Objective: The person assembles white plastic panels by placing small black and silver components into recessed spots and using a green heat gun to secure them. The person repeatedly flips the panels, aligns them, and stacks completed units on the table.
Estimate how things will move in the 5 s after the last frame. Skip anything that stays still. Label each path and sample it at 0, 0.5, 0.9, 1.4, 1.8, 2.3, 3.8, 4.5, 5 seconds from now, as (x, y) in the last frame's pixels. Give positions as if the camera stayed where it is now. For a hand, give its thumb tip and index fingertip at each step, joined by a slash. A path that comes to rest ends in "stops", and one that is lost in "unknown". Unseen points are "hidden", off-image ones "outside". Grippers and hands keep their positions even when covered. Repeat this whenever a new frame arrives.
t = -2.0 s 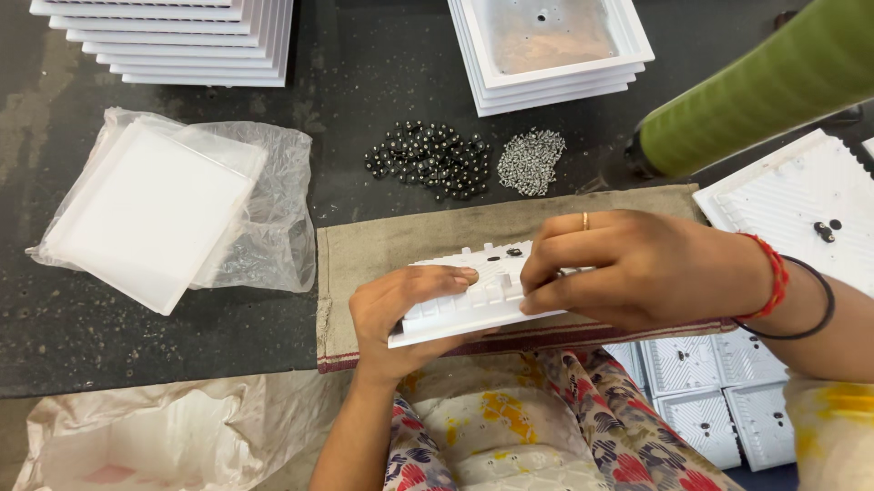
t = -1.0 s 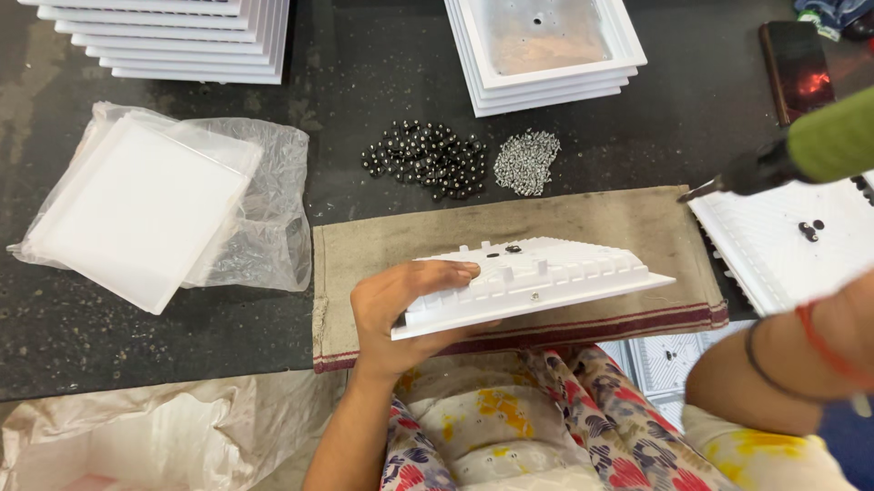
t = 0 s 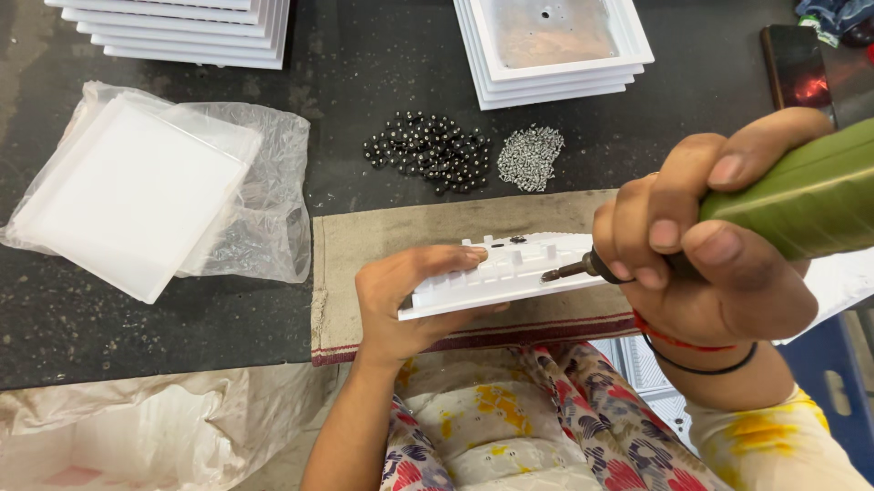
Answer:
white square plastic panel housing: (519, 273) (522, 269) (523, 259) (492, 255) (451, 309) outside outside outside outside
green electric screwdriver: (772, 205) (763, 214) (761, 208) outside outside stops
white square plastic panel housing: (549, 19) (549, 19) (549, 19) (549, 19) (549, 19) (549, 19) (549, 19) (549, 19) outside
left hand: (490, 299)/(467, 260) (492, 296)/(464, 257) (493, 287)/(467, 245) (469, 276)/(453, 239) (403, 330)/(414, 292) (563, 300)/(555, 271) (530, 261)/(527, 260) (546, 172)/(533, 159) (587, 49)/(591, 30)
right hand: (710, 234)/(738, 174) (691, 251)/(729, 176) (635, 243)/(686, 179) (742, 160)/(779, 44) (670, 357)/(707, 271) outside outside (653, 280)/(646, 255) (630, 278)/(620, 264)

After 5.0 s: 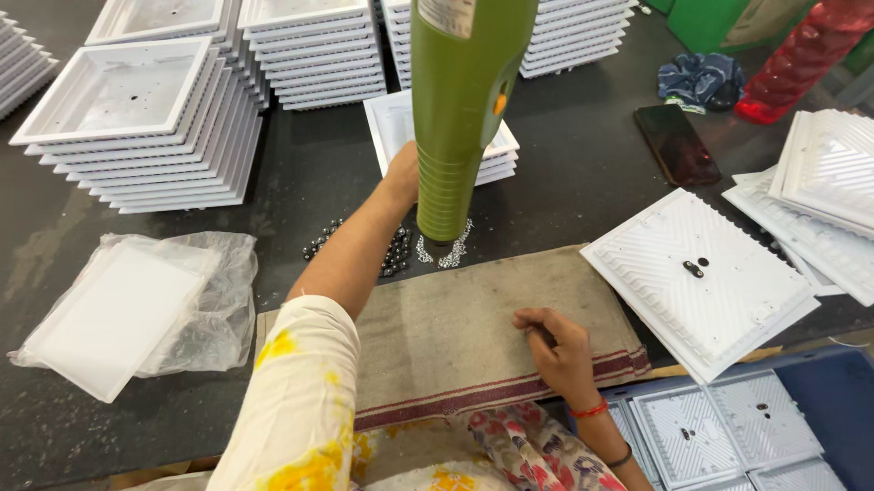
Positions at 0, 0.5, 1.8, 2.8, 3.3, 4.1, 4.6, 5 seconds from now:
green electric screwdriver: (462, 109) (462, 109) (462, 109) (410, 222) (337, 230) (321, 239) (311, 248) (329, 251)
white square plastic panel housing: (407, 125) (326, 115) (395, 356) (401, 338) stops
small black clamp with screws: hidden hidden hidden hidden hidden hidden (316, 249) (354, 276)
left hand: (463, 155)/(465, 142) (232, 39)/(233, 42) (339, 337)/(325, 325) (379, 357)/(365, 325) (342, 274)/(337, 263) (318, 254)/(318, 246) (307, 253)/(311, 243) (372, 288)/(376, 277)
right hand: (535, 326)/(522, 314) (535, 330)/(524, 320) (649, 152)/(671, 131) (519, 203)/(516, 173) (424, 254)/(436, 234) (413, 260)/(429, 243) (404, 272)/(417, 255) (424, 256)/(439, 233)

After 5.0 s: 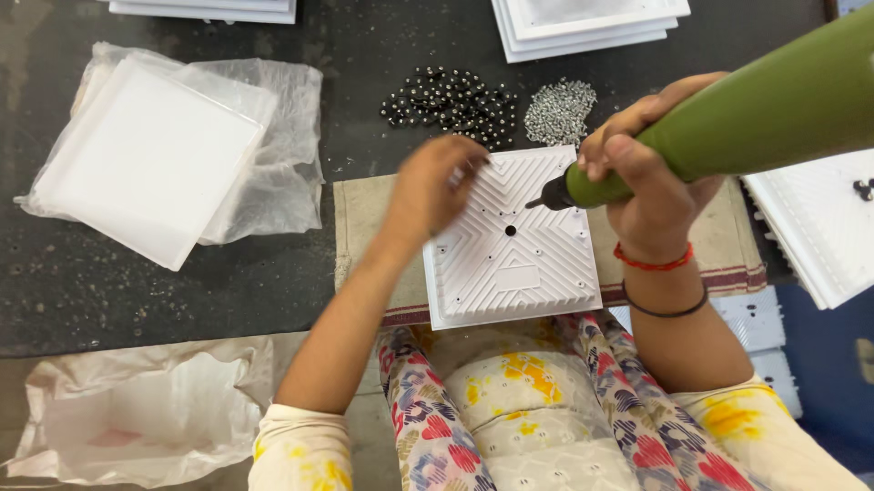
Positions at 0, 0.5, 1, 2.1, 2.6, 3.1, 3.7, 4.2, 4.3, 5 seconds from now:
green electric screwdriver: (731, 125) (766, 151) (742, 143) (686, 127) (696, 128) (677, 140) (673, 121) (771, 95) (820, 59) (796, 89)
white square plastic panel housing: (511, 235) (511, 235) (513, 233) (507, 233) (509, 230) (508, 233) (511, 231) (506, 233) (511, 226) (476, 241)
small black clamp with screws: (450, 149) (516, 206) (517, 212) (514, 211) (508, 211) (508, 211) (508, 211) (501, 199) (501, 193) hidden
left hand: (473, 168)/(482, 155) (511, 214)/(513, 203) (496, 227)/(511, 217) (496, 223)/(498, 224) (470, 200)/(474, 179) (471, 198)/(473, 171) (492, 225)/(468, 177) (465, 290)/(485, 241) (467, 266)/(494, 217) (377, 172)/(377, 139)
right hand: (619, 142)/(659, 110) (648, 160)/(689, 136) (611, 154)/(650, 133) (561, 153)/(593, 128) (590, 140)/(623, 116) (579, 149)/(613, 128) (569, 142)/(602, 106) (807, 12)/(793, 39) (833, 18)/(821, 38) (705, 207)/(721, 195)

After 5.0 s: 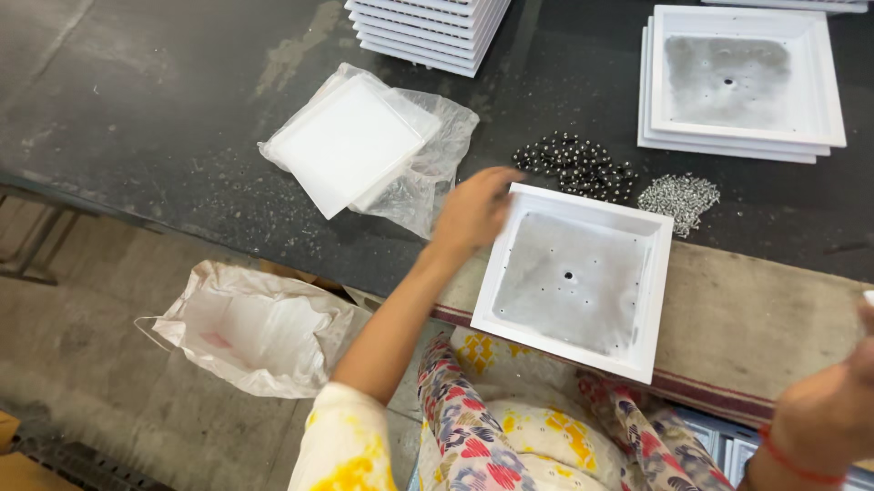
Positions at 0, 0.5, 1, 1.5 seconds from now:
white square plastic panel housing: (574, 278) (574, 278) (574, 278) (545, 261)
white square diffuser sheet: (348, 143) (368, 152) (574, 281) (631, 300)
left hand: (508, 199)/(518, 174) (344, 203)/(337, 195) (504, 296)/(500, 282) (501, 255)/(497, 243)
right hand: (826, 321)/(848, 315) (703, 359)/(724, 345) (668, 324)/(685, 280) (716, 328)/(730, 296)

